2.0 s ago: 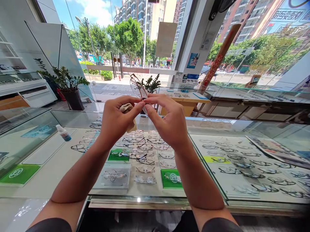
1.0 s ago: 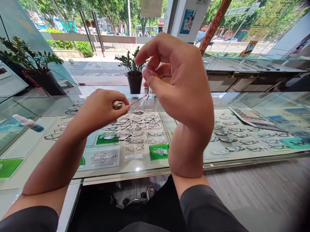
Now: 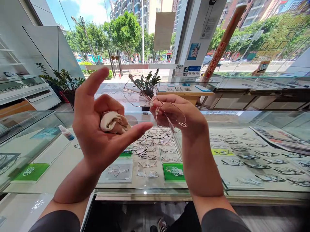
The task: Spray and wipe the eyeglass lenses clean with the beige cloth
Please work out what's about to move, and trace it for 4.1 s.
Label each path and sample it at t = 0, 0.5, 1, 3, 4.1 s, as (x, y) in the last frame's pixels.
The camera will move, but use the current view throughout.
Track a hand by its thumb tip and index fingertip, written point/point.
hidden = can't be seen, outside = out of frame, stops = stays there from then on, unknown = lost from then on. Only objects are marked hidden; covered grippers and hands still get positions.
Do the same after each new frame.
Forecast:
thin metal-framed eyeglasses: (154, 103) (158, 111) (160, 111) hidden hidden
left hand: (150, 120)/(121, 75) (148, 122)/(134, 94) (150, 125)/(136, 100) (162, 146)/(160, 149) (157, 144)/(158, 148)
right hand: (153, 104)/(159, 112) (154, 108)/(168, 114) (157, 108)/(166, 110) unknown

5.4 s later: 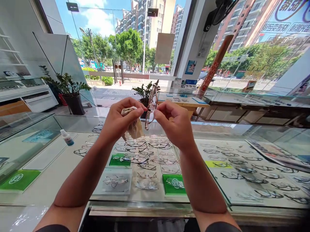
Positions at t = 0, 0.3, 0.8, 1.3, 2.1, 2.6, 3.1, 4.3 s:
thin metal-framed eyeglasses: (152, 105) (150, 109) (149, 113) (149, 114) (146, 110) (145, 111) (147, 112) (144, 105)
left hand: (144, 110)/(142, 112) (146, 112)/(143, 115) (147, 115)/(143, 118) (148, 118)/(142, 119) (144, 116)/(137, 116) (144, 115)/(137, 117) (146, 115)/(140, 116) (144, 109)/(139, 112)
right hand: (154, 111)/(157, 118) (152, 113)/(157, 120) (153, 117)/(157, 122) (152, 117)/(156, 122) (159, 110)/(162, 116) (171, 99)/(175, 93) (157, 108)/(158, 98) (139, 117)/(137, 111)

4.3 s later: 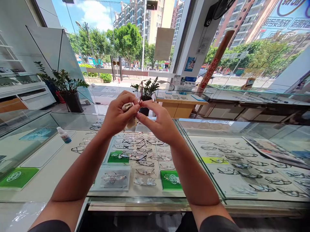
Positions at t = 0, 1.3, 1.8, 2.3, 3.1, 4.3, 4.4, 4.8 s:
thin metal-framed eyeglasses: (140, 102) (142, 95) (144, 95) (149, 96) (142, 129) (138, 132) (142, 127) (144, 128)
beige cleaning cloth: (129, 116) (64, 132) hidden hidden (126, 136) hidden hidden hidden
small spray bottle: (64, 135) (64, 135) (64, 135) (62, 125) (119, 134) (128, 135) (129, 135) (130, 137)
left hand: (141, 106)/(136, 109) (70, 120)/(68, 123) (67, 133)/(57, 133) (76, 123)/(75, 122) (112, 114)/(122, 136) (129, 123)/(129, 140) (133, 125)/(129, 142) (136, 129)/(128, 145)
right hand: (136, 114)/(134, 108) (137, 111)/(135, 103) (137, 111)/(135, 103) (144, 108)/(141, 101) (140, 132)/(137, 133) (137, 137)/(133, 137) (141, 132)/(137, 132) (142, 130)/(139, 130)

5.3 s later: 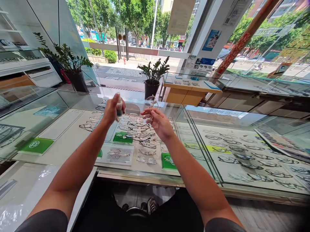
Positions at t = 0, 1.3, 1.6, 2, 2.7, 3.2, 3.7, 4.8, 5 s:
thin metal-framed eyeglasses: (151, 110) (155, 110) (155, 111) (159, 106) (156, 106) (154, 109) (152, 110) (150, 110) (149, 110)
beige cleaning cloth: hidden hidden hidden (47, 94) (136, 118) (137, 118) (139, 122) (141, 130) (141, 130)
small spray bottle: (119, 108) (74, 109) stops
left hand: (118, 93)/(122, 110) (81, 109)/(74, 111) (80, 104)/(73, 108) (55, 88)/(49, 84) (134, 105)/(136, 113) (137, 108)/(138, 110) (137, 109)/(141, 113) (146, 123)/(145, 128) (148, 125)/(147, 126)
right hand: (150, 111)/(146, 111) (158, 106)/(154, 107) (158, 106)/(154, 107) (161, 104)/(157, 105) (156, 108)/(151, 109) (153, 111)/(149, 111) (150, 112)/(146, 112) (147, 114)/(143, 115) (148, 114)/(143, 116)

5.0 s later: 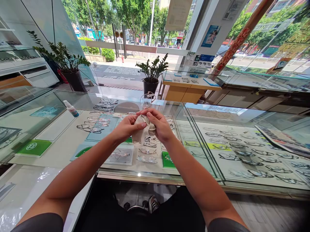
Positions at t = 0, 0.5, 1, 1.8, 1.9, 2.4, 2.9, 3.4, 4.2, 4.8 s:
thin metal-framed eyeglasses: (148, 108) (150, 108) (149, 108) (149, 109) (149, 109) (149, 109) (146, 108) (140, 114) stops
beige cleaning cloth: (141, 129) (144, 130) (142, 129) (143, 127) (142, 127) (142, 128) (136, 120) (132, 121) (134, 122) (135, 123)
left hand: (147, 124)/(146, 125) (144, 116)/(146, 129) (148, 120)/(147, 121) (148, 120)/(148, 121) (148, 120)/(148, 120) (143, 113)/(144, 122) (134, 105)/(139, 113) (136, 107)/(137, 114) (142, 118)/(140, 116) (143, 116)/(139, 114)
right hand: (147, 112)/(142, 115) (146, 113)/(143, 114) (146, 112)/(141, 114) (147, 112)/(142, 113) (146, 113)/(141, 113) (145, 113)/(139, 113) (149, 112)/(145, 117) (141, 119)/(139, 126) (141, 119)/(139, 126) (141, 120)/(142, 128)

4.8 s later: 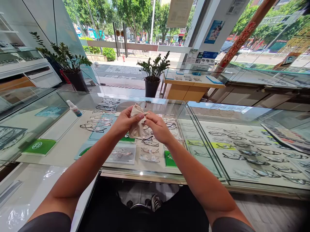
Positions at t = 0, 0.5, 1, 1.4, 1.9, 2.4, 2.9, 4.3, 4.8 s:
thin metal-framed eyeglasses: (142, 113) (142, 112) (141, 111) (144, 111) (143, 111) (143, 111) (144, 108) (156, 104) (156, 104)
beige cleaning cloth: (137, 122) (137, 123) (137, 123) (137, 121) (135, 121) (136, 119) (135, 116) (144, 114) (145, 116)
left hand: (146, 115)/(142, 113) (144, 117)/(142, 117) (145, 113)/(140, 116) (139, 108)/(139, 113) (144, 115)/(140, 114) (142, 114)/(141, 113) (134, 103)/(135, 106) (139, 109)/(137, 112) (144, 115)/(139, 115)
right hand: (143, 120)/(144, 127) (144, 119)/(146, 126) (143, 120)/(145, 128) (142, 121)/(143, 128) (141, 121)/(140, 129) (142, 119)/(141, 127) (144, 115)/(141, 123) (158, 108)/(152, 115) (157, 107)/(152, 115)

